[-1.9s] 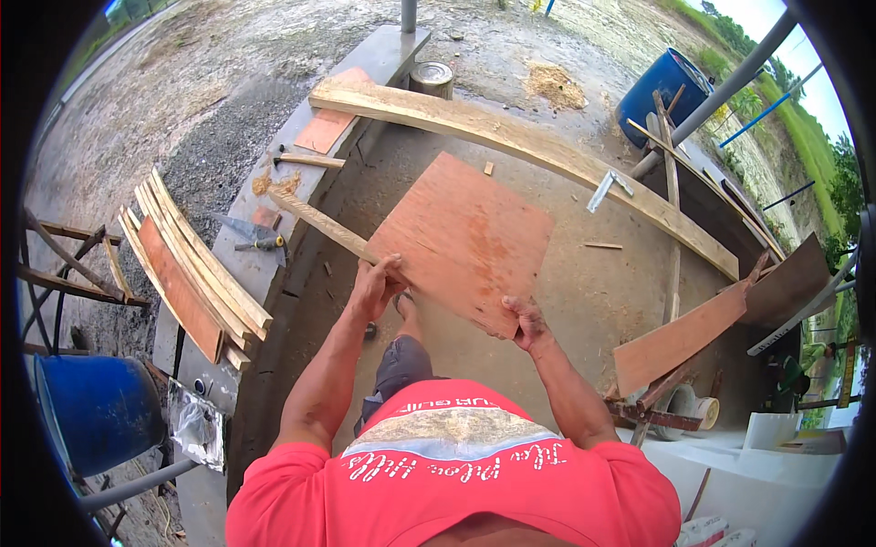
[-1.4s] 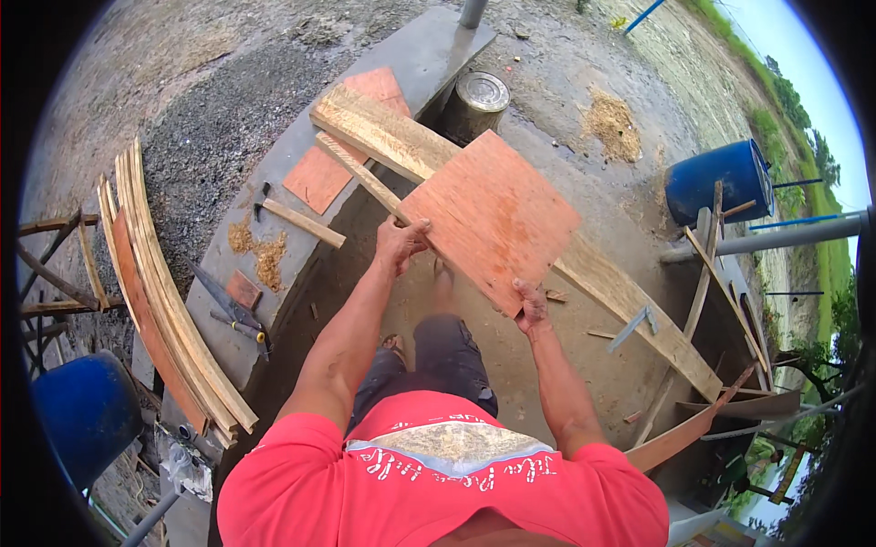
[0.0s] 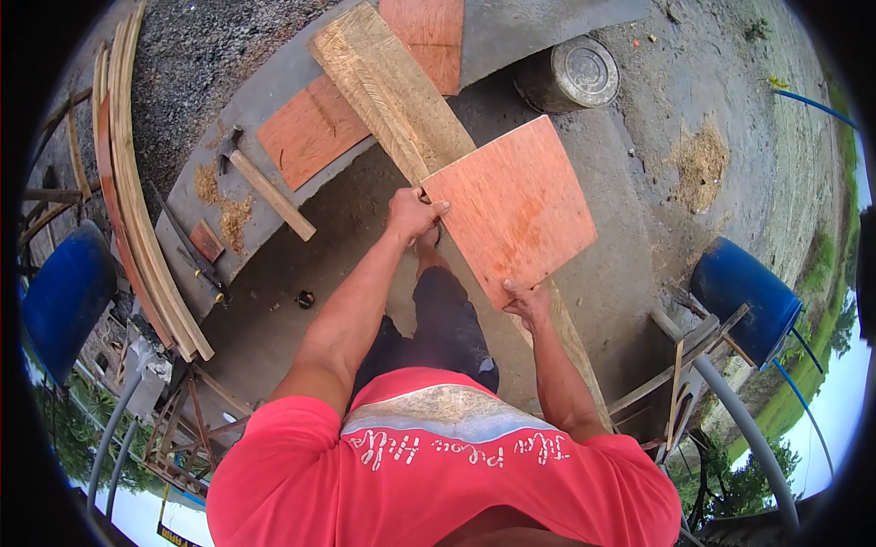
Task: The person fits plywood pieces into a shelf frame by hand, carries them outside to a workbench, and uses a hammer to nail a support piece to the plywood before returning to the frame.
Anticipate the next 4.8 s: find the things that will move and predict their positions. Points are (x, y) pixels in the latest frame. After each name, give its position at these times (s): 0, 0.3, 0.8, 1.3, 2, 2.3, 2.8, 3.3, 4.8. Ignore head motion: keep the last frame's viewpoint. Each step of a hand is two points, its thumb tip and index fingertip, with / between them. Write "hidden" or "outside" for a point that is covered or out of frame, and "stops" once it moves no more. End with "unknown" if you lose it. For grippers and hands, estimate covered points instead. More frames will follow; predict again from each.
square reddish plywood panel: (511, 209) (515, 207) (516, 206) (498, 230) (504, 231) (484, 247) (474, 236) stops
narrow wooden support strip: (411, 175) (413, 172) (413, 168) (421, 159) (429, 155) (431, 166) (420, 167) stops
left hand: (440, 206)/(434, 198) (441, 206)/(437, 197) (438, 205)/(436, 200) (429, 203)/(427, 197) (404, 235)/(382, 212) (342, 304)/(327, 286) (291, 421)/(291, 419) (329, 443)/(337, 440) (284, 434)/(288, 433)
right hand: (507, 281)/(513, 281) (501, 281)/(506, 285) (570, 248)/(597, 234) (539, 281)/(560, 273) (529, 278)/(574, 250) (464, 279)/(477, 250) (277, 327)/(265, 317) (173, 365)/(173, 359) (190, 367)/(193, 367)

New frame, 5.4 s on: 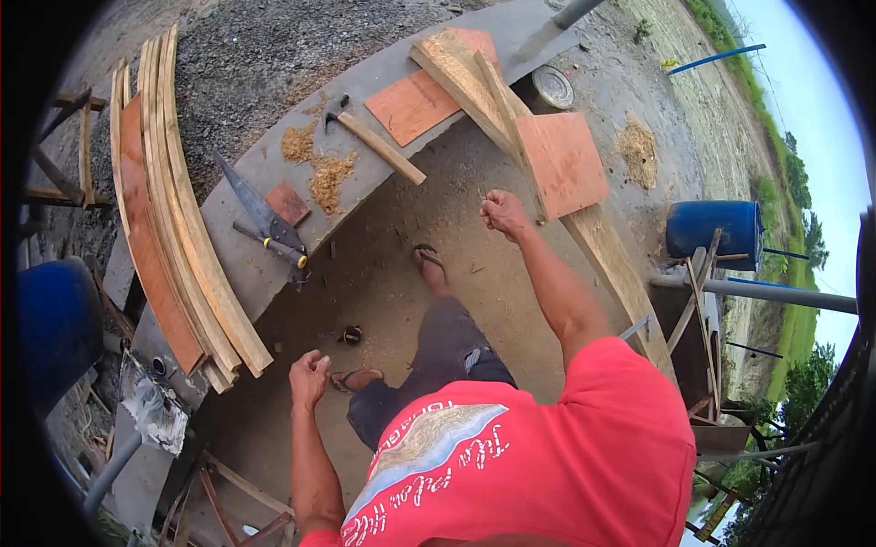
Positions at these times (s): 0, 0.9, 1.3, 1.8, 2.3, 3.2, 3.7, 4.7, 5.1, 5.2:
narrow wooden support strip: (511, 120) (511, 120) (515, 125) (510, 124) (508, 125) (520, 131) (522, 131) (528, 134) stops
claw hammer with wooden handle: (375, 142) (370, 148) (438, 203) (532, 227) (537, 185) (529, 223) (529, 215) (533, 202) stops
small metal nail: (483, 200) (496, 122) (513, 129) (532, 137) (528, 138) (536, 130) (539, 126) stops
left hand: (327, 360)/(319, 353) (396, 170)/(385, 174) (466, 229)/(448, 224) (550, 247)/(535, 245) (550, 204)/(537, 199) (543, 223)/(530, 218) (544, 213)/(537, 207) (551, 208)/(543, 191) stops
right hand: (482, 204)/(482, 207) (496, 129)/(495, 130) (536, 147)/(533, 141) (532, 141)/(528, 136) (530, 144)/(527, 137) (537, 139)/(532, 131) (539, 135)/(533, 122) (542, 132)/(536, 116) (544, 131)/(542, 128) (543, 131)/(542, 128)

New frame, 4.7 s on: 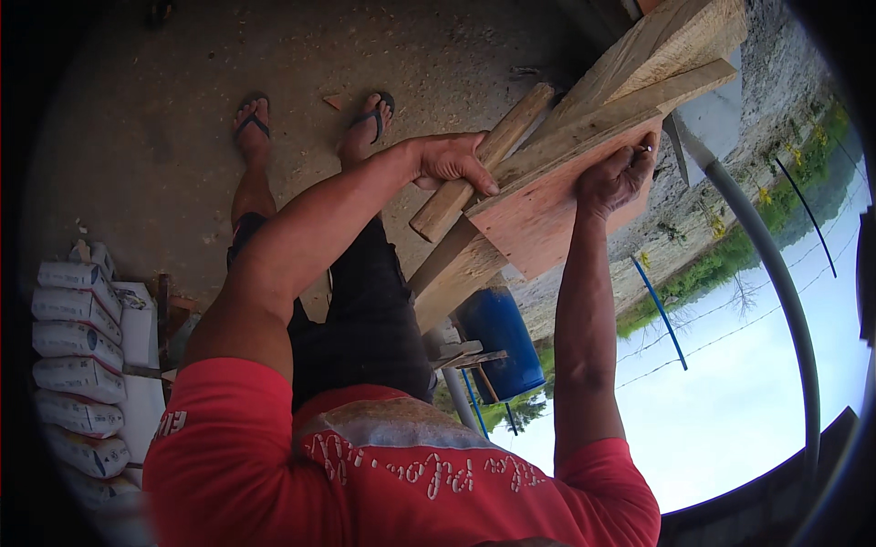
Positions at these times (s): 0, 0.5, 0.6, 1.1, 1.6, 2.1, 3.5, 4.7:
narrow wooden support strip: (613, 118) (612, 120) (612, 119) (612, 115) (618, 119) (610, 124) (613, 118) (631, 101)
claw hammer with wooden handle: (493, 150) (493, 151) (492, 151) (329, 95) (349, 118) (473, 174) (474, 167) (469, 152)
left hand: (496, 192)/(514, 161) (499, 194)/(517, 167) (498, 192)/(516, 164) (358, 139)/(345, 104) (384, 113)/(376, 98) (498, 195)/(515, 173) (496, 204)/(509, 183) (494, 178)/(499, 148)
right hand: (631, 147)/(652, 135) (633, 150)/(633, 145) (632, 149)/(632, 145) (634, 146)/(654, 134) (639, 144)/(655, 133) (638, 145)/(654, 135) (633, 147)/(632, 144) (616, 140)/(627, 132)

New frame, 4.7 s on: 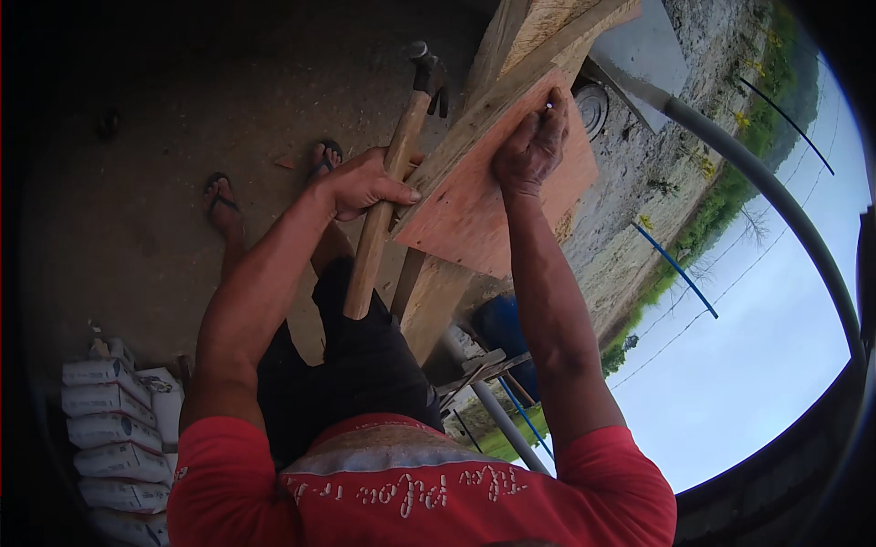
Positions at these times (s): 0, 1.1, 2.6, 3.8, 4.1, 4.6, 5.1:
square reddish plywood panel: (495, 185) (516, 171) (514, 171) (524, 182) (525, 183) (522, 188) (513, 177)
narrow wooden support strip: (534, 70) (532, 72) (535, 65) (553, 54) (559, 50) (568, 46) (536, 60)
claw hammer with wooden handle: (391, 178) (435, 106) (440, 115) (434, 112) (481, 94) (555, 95) (417, 103)
small metal nail: (549, 107) (530, 111) (532, 110) (556, 80) (551, 72) stops
left hand: (417, 195)/(423, 164) (450, 122)/(435, 88) (461, 123)/(453, 86) (427, 153)/(444, 89) (465, 141)/(484, 84) (522, 112)/(576, 78) (426, 134)/(433, 78)
right hand: (534, 115)/(543, 103) (521, 117)/(526, 110) (524, 116)/(529, 109) (541, 76)/(544, 76) (541, 71)/(543, 72) (535, 75)/(538, 72) (529, 68)/(546, 71)

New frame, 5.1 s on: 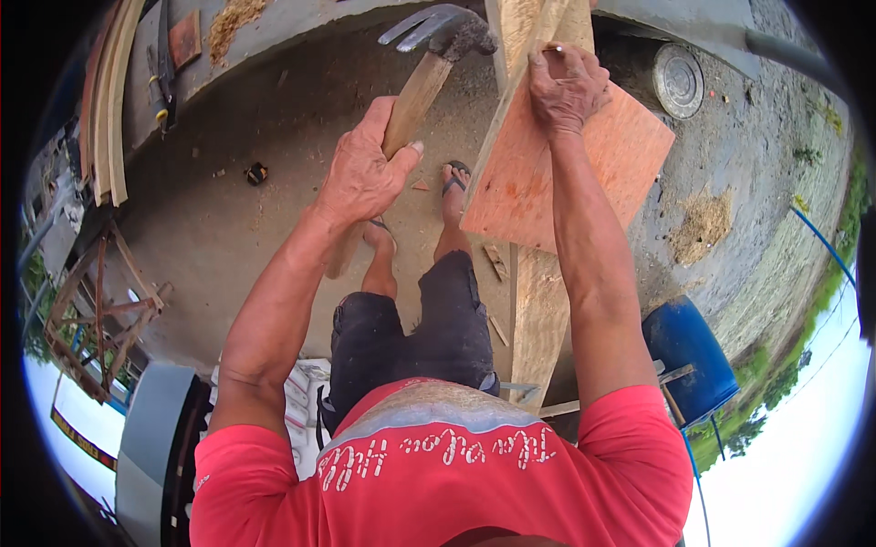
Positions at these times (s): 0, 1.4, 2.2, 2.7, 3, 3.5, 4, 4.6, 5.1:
square reddish plywood panel: (565, 157) (597, 172) (573, 182) (578, 161) (568, 163) (583, 171) (574, 164) (561, 156) (564, 156)
narrow wooden support strip: (534, 44) (569, 77) (550, 68) (539, 35) (539, 12) (561, 11) (539, 34) (526, 51) (530, 44)
claw hammer with wooden handle: (401, 130) (430, 269) (412, 247) (407, 132) (442, 103) (483, 88) (383, 118) (451, 174) (456, 171)
small metal nail: (553, 48) (593, 44) (574, 51) (550, 46) stops
left hand: (416, 148)/(407, 109) (442, 263)/(433, 251) (424, 252)/(412, 223) (406, 175)/(401, 135) (431, 133)/(440, 92) (478, 95)/(476, 67) (396, 168)/(381, 154) (477, 179)/(470, 164) (481, 181)/(478, 163)
right hand: (531, 54)/(551, 48) (563, 42)/(590, 27) (545, 54)/(582, 40) (505, 62)/(576, 36) (498, 61)/(560, 39) (514, 67)/(564, 50) (502, 63)/(569, 33) (519, 58)/(581, 32) (523, 60)/(581, 36)

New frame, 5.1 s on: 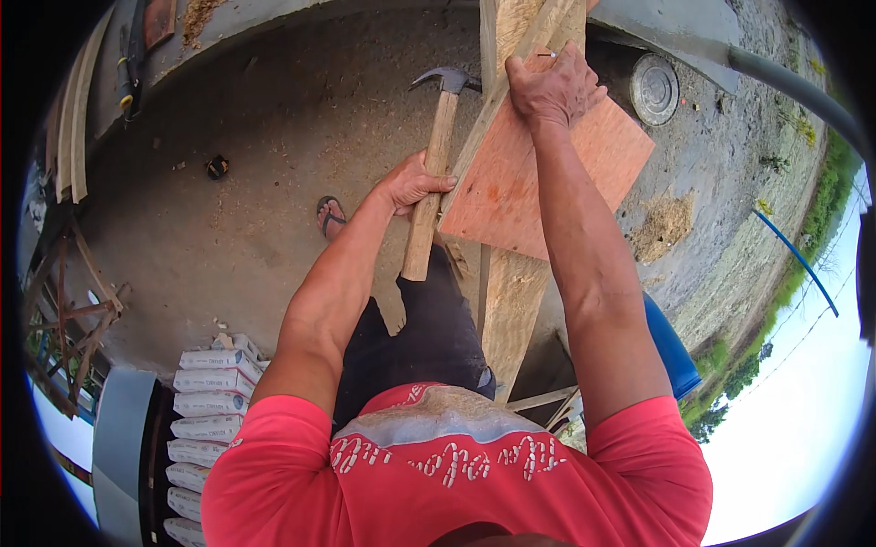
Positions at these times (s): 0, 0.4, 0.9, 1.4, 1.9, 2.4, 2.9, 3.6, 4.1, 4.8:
narrow wooden support strip: (523, 48) (532, 45) (529, 51) (528, 53) (535, 45) (537, 25) (561, 9) (526, 11) outside (542, 8)
claw hammer with wooden handle: (433, 171) (385, 163) (368, 196) (331, 255) (326, 232) (420, 90) (496, 74) (439, 46) (456, 44) (440, 55)
left hand: (459, 182)/(455, 163) (401, 196)/(391, 172) (394, 198)/(379, 196) (332, 250)/(332, 251) (315, 232)/(327, 222) (416, 149)/(400, 118) (476, 109)/(473, 84) (418, 79)/(409, 65) (431, 76)/(419, 57) (447, 68)/(438, 54)
right hand: (513, 62)/(574, 45) (532, 100)/(566, 77) (523, 98)/(558, 78) (531, 99)/(568, 79) (541, 91)/(579, 77) (524, 89)/(560, 70) (531, 93)/(566, 73) (513, 87)/(545, 68) (522, 90)/(554, 72) (523, 82)/(557, 62)

